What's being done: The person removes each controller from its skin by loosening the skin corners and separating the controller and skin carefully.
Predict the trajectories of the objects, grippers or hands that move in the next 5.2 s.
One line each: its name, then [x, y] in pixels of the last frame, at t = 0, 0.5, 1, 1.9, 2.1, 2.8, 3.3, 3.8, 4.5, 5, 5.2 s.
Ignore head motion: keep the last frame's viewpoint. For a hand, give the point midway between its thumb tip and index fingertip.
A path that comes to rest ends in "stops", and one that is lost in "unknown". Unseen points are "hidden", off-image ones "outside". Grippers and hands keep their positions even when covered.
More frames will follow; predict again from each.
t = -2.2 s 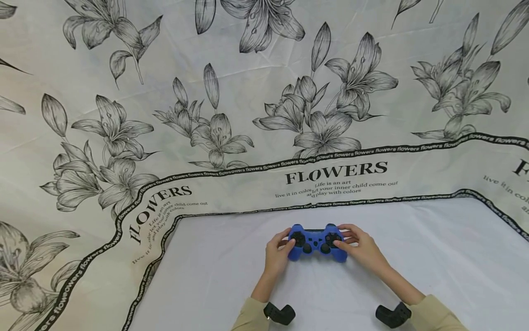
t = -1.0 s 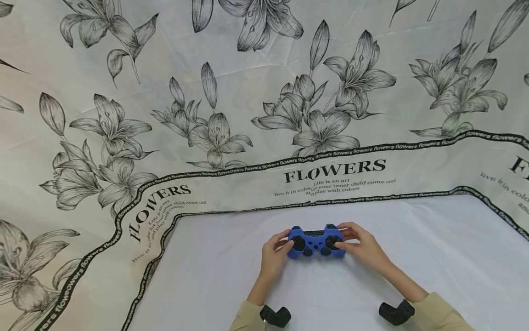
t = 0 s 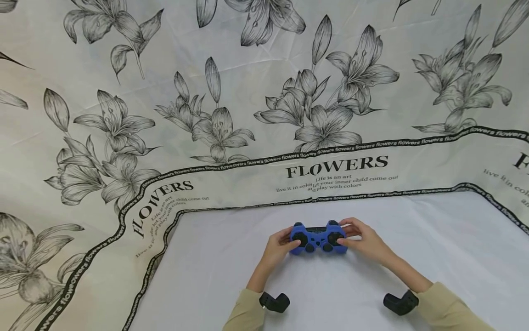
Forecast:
right hand: [345, 231] [345, 230] [342, 226] [333, 228] [332, 230] [333, 233] [335, 235] stops

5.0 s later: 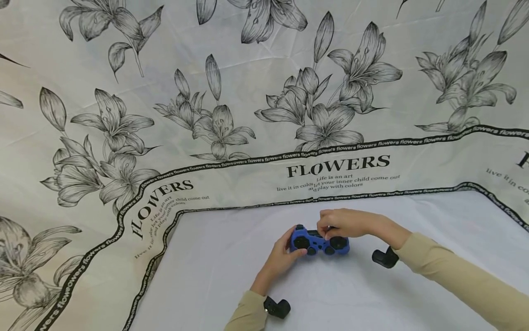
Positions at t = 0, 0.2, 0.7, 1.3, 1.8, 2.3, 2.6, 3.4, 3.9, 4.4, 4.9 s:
right hand: [334, 238] [334, 238] [336, 238] [334, 238] [333, 237] [336, 236] [338, 236] [339, 233] [343, 230] [345, 230] [353, 233]

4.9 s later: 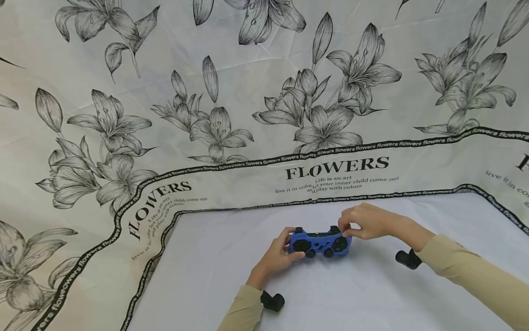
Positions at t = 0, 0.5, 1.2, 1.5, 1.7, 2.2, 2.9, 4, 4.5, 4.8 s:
right hand: [351, 235] [353, 240] [357, 247] [357, 249] [356, 250] [358, 252] [356, 249] [353, 245] [350, 240] [348, 230]

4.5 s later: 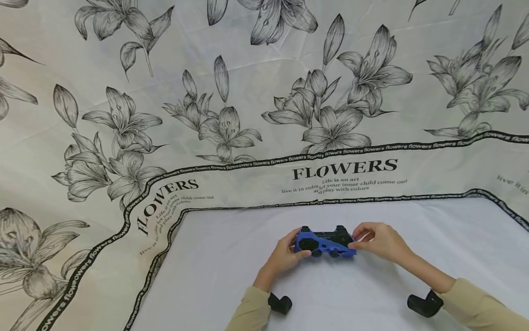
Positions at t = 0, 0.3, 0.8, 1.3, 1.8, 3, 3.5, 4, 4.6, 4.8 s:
left hand: [315, 237] [316, 237] [313, 238] [310, 238] [307, 233] [331, 239] [330, 239] [328, 240] [329, 243] [331, 245]
right hand: [357, 241] [355, 231] [349, 231] stops

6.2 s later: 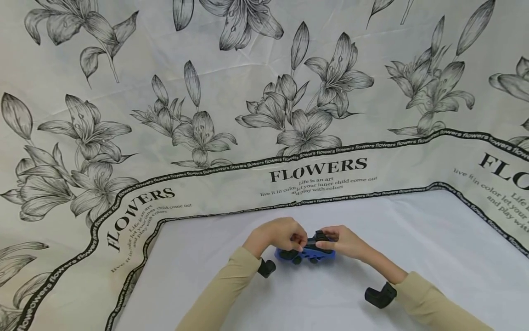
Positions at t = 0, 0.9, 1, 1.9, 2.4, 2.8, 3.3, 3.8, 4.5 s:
left hand: [309, 248] [305, 244] [304, 243] [292, 245] [286, 246] [286, 249] [287, 246] [286, 250] [288, 255]

